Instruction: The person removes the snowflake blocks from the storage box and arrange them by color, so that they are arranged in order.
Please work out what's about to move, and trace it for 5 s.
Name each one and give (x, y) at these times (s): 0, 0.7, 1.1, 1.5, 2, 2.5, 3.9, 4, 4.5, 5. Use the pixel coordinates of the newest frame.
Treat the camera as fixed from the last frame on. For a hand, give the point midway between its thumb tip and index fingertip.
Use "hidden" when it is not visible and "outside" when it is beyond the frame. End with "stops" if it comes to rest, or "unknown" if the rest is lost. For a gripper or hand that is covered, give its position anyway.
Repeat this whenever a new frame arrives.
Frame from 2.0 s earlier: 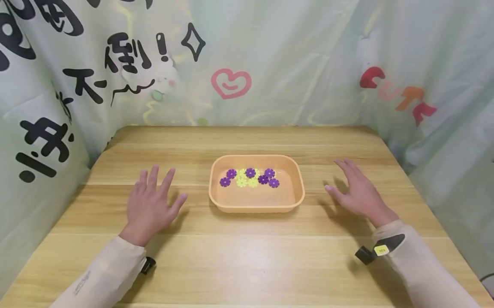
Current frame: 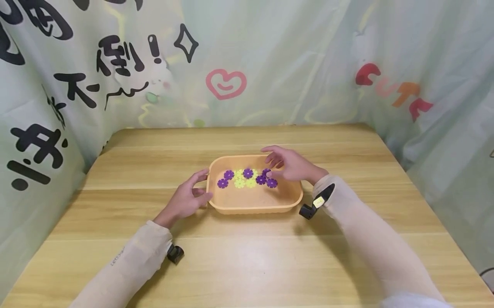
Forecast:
right hand: (268, 163) (257, 173) (255, 175) (252, 177) (253, 178) (253, 178) (255, 178) (255, 178) (256, 173) (259, 170)

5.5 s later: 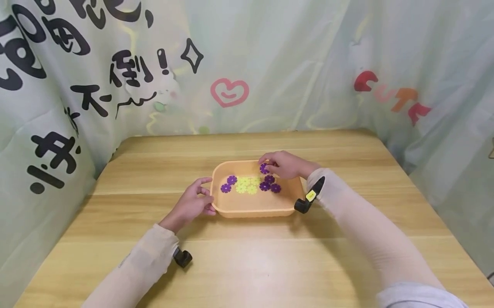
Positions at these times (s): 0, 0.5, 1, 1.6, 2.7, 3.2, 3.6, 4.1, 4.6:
purple snowflake block: (264, 169) (275, 162) (288, 161) (300, 165) (312, 172) (311, 173) stops
right hand: (267, 167) (277, 162) (293, 161) (304, 165) (316, 173) (316, 174) (316, 176) (317, 176) (309, 170)

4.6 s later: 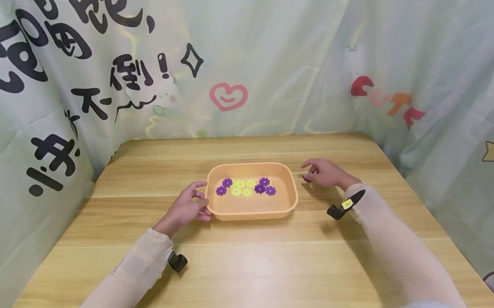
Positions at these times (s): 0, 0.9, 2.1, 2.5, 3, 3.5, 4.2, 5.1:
right hand: (308, 173) (294, 168) (271, 173) (266, 177) (263, 182) (267, 187) (274, 185) (262, 187)

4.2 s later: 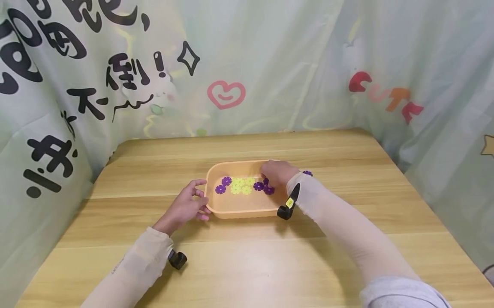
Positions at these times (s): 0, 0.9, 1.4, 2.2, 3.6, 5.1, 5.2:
purple snowflake block: (266, 181) (259, 180) (265, 173) (286, 161) (312, 164) (317, 173) (317, 173)
right hand: (273, 182) (262, 185) (265, 176) (288, 164) (315, 166) (321, 175) (321, 175)

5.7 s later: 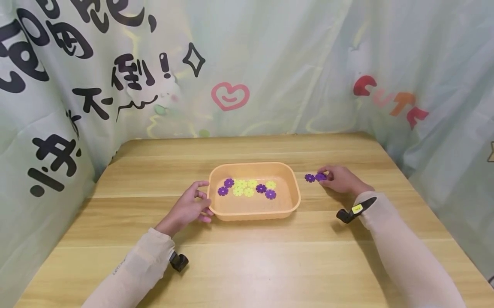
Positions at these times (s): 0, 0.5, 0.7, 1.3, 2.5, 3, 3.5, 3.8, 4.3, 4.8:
right hand: (324, 179) (323, 178) (320, 176) (296, 170) (265, 181) (263, 183) (264, 186) stops

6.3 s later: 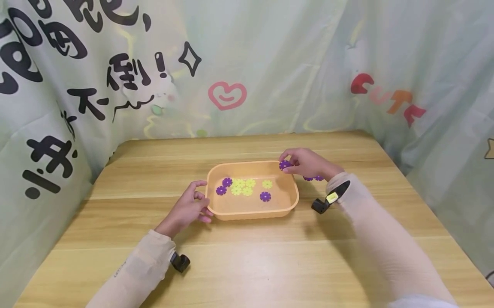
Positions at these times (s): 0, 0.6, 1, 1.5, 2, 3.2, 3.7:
purple snowflake block: (285, 165) (300, 165) (311, 168) (320, 171) (328, 173) stops
right hand: (286, 167) (303, 167) (315, 170) (324, 172) (332, 174) stops

